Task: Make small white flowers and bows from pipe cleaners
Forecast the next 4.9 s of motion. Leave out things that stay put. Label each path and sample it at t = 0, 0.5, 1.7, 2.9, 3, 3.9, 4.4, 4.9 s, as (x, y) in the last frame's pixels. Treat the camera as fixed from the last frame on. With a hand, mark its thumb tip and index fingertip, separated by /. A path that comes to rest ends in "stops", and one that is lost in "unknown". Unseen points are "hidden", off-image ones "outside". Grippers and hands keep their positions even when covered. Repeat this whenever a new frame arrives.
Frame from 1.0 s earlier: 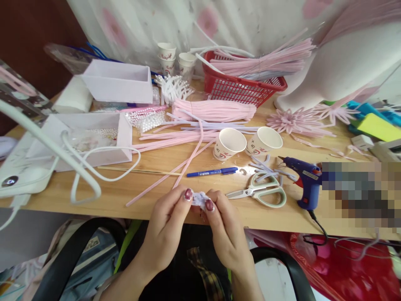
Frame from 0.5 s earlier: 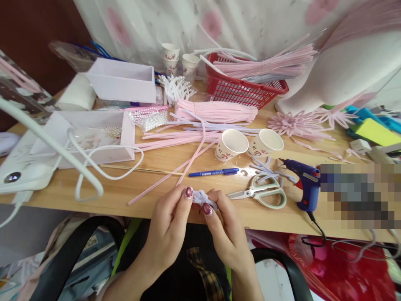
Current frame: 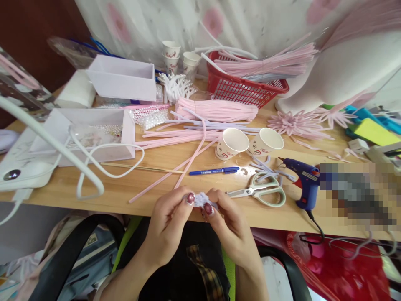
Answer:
pale lavender pipe cleaner bow: (202, 200) (194, 193) (171, 151) stops
left hand: (193, 193)/(191, 217) (182, 182)/(191, 201) (209, 163)/(208, 165) (189, 163)/(185, 174) (191, 164)/(187, 173) (178, 155)/(195, 147) (179, 144)/(196, 143) (183, 154)/(202, 150)
right hand: (206, 206)/(205, 219) (221, 192)/(209, 200) (209, 159)/(207, 162) (198, 162)/(195, 176) (207, 157)/(200, 175) (198, 146)/(218, 184) (199, 142)/(231, 192) (200, 151)/(236, 193)

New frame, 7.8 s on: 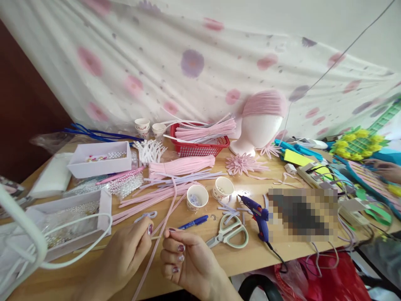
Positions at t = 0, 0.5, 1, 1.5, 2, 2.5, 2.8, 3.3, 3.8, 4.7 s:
left hand: (146, 230)/(146, 245) (134, 224)/(141, 226) (128, 224)/(135, 227) (158, 232)/(156, 233) (159, 243)/(153, 245) (164, 259)/(153, 262) (159, 262)/(152, 267) (149, 246)/(155, 237) (141, 235)/(151, 230) (160, 241)/(158, 245)
right hand: (174, 235)/(170, 237) (170, 228)/(168, 235) (173, 224)/(173, 224) (158, 242)/(165, 235) (152, 259)/(158, 258) (149, 272)/(158, 269) (145, 280)/(157, 275) (164, 243)/(159, 245) (158, 241)/(151, 236) (161, 238)/(163, 256)

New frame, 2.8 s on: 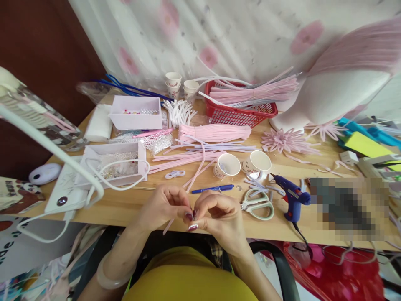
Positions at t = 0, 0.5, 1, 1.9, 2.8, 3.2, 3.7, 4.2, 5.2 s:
thin wooden skewer: (148, 189) (148, 189) (148, 189) (148, 189) (148, 189) (148, 189) (148, 189) (148, 189) (159, 183)
left hand: (199, 212)/(187, 213) (187, 197)/(194, 191) (178, 186)/(188, 185) (198, 195)/(196, 199) (178, 196)/(181, 203) (155, 181)/(156, 205) (178, 188)/(184, 185) (177, 186)/(181, 191) (156, 184)/(162, 177)
right hand: (186, 222)/(196, 221) (202, 198)/(196, 198) (196, 196)/(188, 189) (199, 193)/(197, 208) (196, 191)/(194, 209) (193, 191)/(197, 183) (191, 191)/(195, 171) (190, 196)/(192, 173) (185, 175)/(179, 173)

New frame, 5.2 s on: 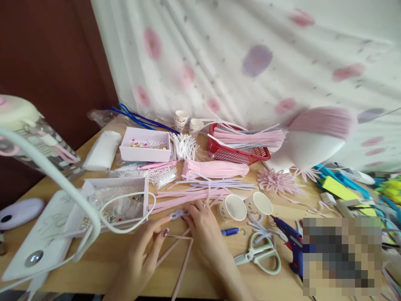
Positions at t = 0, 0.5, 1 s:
thin wooden skewer: (170, 236) (168, 244) (172, 243)
left hand: (161, 232)/(168, 222) (166, 235)/(167, 236) (169, 243)/(168, 248)
right hand: (187, 214)/(182, 212) (228, 187)/(223, 187) (218, 179)/(219, 174)

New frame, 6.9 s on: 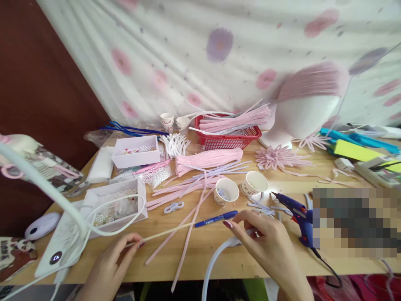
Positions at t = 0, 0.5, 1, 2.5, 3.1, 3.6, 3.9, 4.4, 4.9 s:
thin wooden skewer: (162, 234) (210, 213) (205, 213) (230, 231) (218, 237) (207, 227) (214, 227) (213, 232) (224, 257)
long pale lavender pipe cleaner: (228, 243) (240, 264) (237, 243) (225, 233) (210, 238) (205, 229) (207, 231) (207, 235) (211, 238)
left hand: (139, 242)/(139, 243) (182, 215)/(192, 215) (185, 213)/(187, 206) (186, 210)/(185, 204) (172, 204)/(167, 191) (181, 220)/(205, 222) (193, 232)/(201, 240) (193, 234)/(207, 234) (201, 252)/(198, 255)
right hand: (227, 221)/(235, 230) (240, 224)/(260, 252) (249, 211)/(240, 213) (245, 209)/(260, 237) (247, 207)/(261, 235) (245, 202)/(245, 222) (237, 203)/(238, 217) (225, 220)/(236, 225) (231, 223)/(238, 233)

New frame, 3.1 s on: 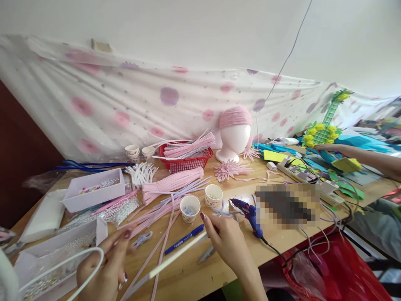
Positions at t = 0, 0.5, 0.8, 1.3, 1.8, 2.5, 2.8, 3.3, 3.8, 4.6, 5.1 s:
thin wooden skewer: (182, 252) (174, 248) (179, 244) (177, 249) (187, 269) (182, 224) (181, 242) (163, 229) (181, 244) (178, 237) (176, 250)
long pale lavender pipe cleaner: (174, 255) (172, 250) (172, 251) (172, 254) (174, 255) (164, 261) (175, 259) (166, 235) (170, 250) (173, 240) (170, 256)
left hand: (134, 232)/(131, 221) (139, 241)/(168, 241) (157, 255)/(166, 262) (158, 258)/(173, 254) (164, 272)/(164, 278) (167, 235)/(168, 233) (162, 250)/(171, 245) (147, 244)/(148, 235) (159, 254)/(163, 245) (165, 233)/(160, 241) (156, 231)/(160, 227)
right hand: (202, 215)/(215, 236) (202, 211)/(207, 231) (198, 215)/(202, 228) (187, 234)/(196, 234) (188, 232)/(199, 241) outside (174, 275)/(186, 290) (176, 252)/(183, 267) (179, 235)/(183, 249) (181, 222)/(188, 241) (174, 231)/(183, 255)

